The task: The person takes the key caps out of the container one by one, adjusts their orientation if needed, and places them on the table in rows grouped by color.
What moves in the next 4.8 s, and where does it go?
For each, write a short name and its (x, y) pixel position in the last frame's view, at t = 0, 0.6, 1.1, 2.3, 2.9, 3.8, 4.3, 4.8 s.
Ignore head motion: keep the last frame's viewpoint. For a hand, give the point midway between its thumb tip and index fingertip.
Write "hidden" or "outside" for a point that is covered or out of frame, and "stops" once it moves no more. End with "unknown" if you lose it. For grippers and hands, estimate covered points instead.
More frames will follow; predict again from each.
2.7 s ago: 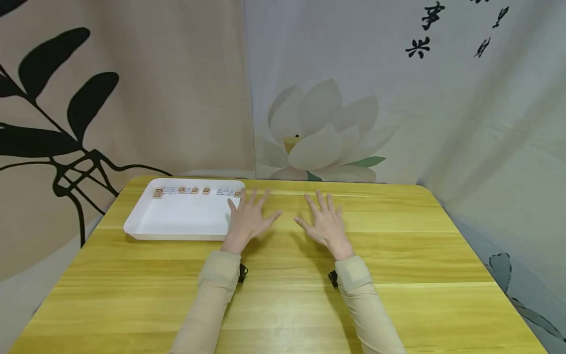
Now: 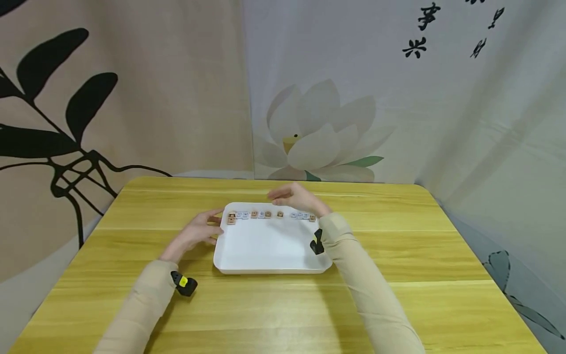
orange key cap: (268, 214) (273, 217) (271, 223) (340, 205) (348, 218) stops
right hand: (265, 200) (268, 218) (265, 224) (333, 205) (341, 218) (282, 207) (279, 216) (280, 222)

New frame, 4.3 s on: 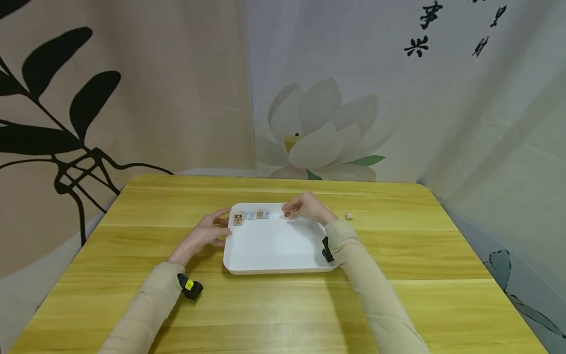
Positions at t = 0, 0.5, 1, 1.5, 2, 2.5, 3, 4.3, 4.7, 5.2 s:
orange key cap: (287, 214) (289, 219) (287, 214) (297, 208) (336, 196) (361, 208) (360, 215) stops
right hand: (280, 214) (281, 220) (281, 214) (291, 205) (328, 196) (354, 208) (354, 216) (270, 195) (258, 212) (254, 218)

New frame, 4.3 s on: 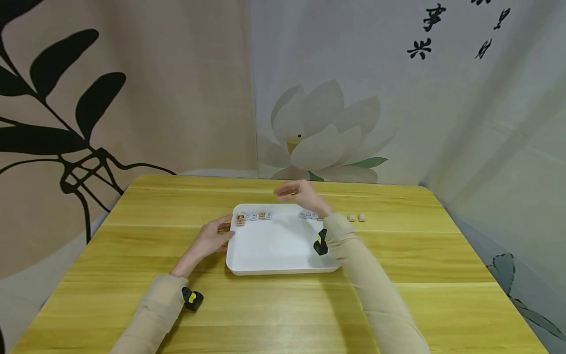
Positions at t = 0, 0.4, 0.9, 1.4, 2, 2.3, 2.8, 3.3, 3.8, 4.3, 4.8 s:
orange key cap: (262, 214) (262, 214) (261, 218) (260, 222) (269, 214) (280, 209) (308, 196) (338, 199) (367, 206) (372, 217) (372, 218)
right hand: (273, 196) (260, 213) (256, 219) (254, 223) (262, 216) (273, 209) (301, 198) (330, 198) (359, 205) (365, 217) (364, 216)

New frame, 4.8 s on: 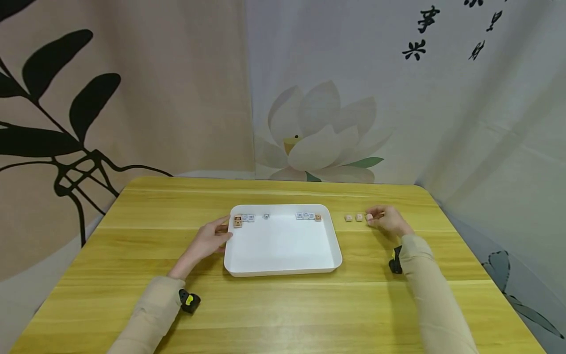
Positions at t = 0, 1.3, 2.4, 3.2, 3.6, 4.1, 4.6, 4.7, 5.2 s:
orange key cap: (238, 224) (238, 224) (238, 226) (249, 214) (259, 208) (277, 194) (304, 191) (310, 192) (349, 200)
right hand: (361, 216) (248, 209) (234, 228) (244, 216) (252, 210) (270, 196) (297, 191) (303, 192) (341, 199)

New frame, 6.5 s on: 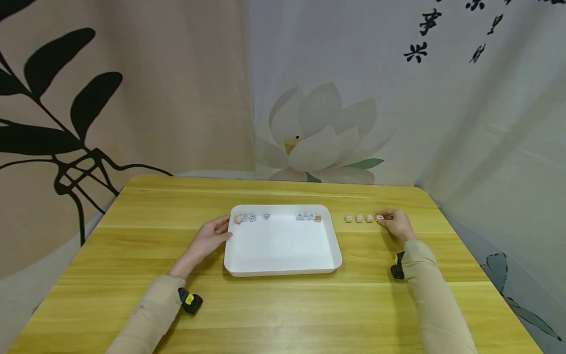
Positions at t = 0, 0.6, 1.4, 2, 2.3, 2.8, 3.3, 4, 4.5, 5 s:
orange key cap: (238, 219) (238, 219) (238, 219) (238, 219) (238, 219) (237, 222) (240, 226) (248, 216) (267, 205) (296, 197)
right hand: (372, 217) (367, 197) (290, 189) (240, 213) (235, 215) (230, 222) (233, 227) (241, 217) (260, 206) (287, 199)

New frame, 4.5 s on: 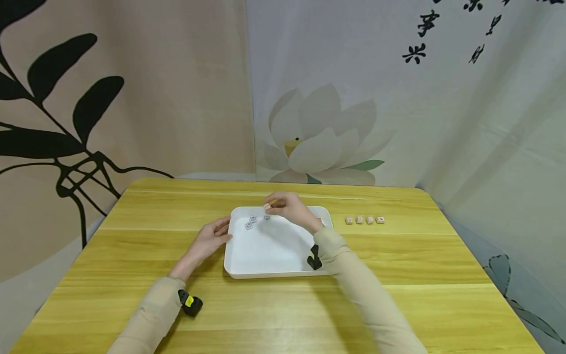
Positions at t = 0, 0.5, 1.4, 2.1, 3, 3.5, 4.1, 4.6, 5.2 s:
orange key cap: (267, 206) (295, 199) (353, 199) (386, 212) (391, 219) stops
right hand: (260, 208) (287, 201) (345, 198) (379, 210) (384, 216) (381, 206) (325, 205) (309, 211) (308, 218)

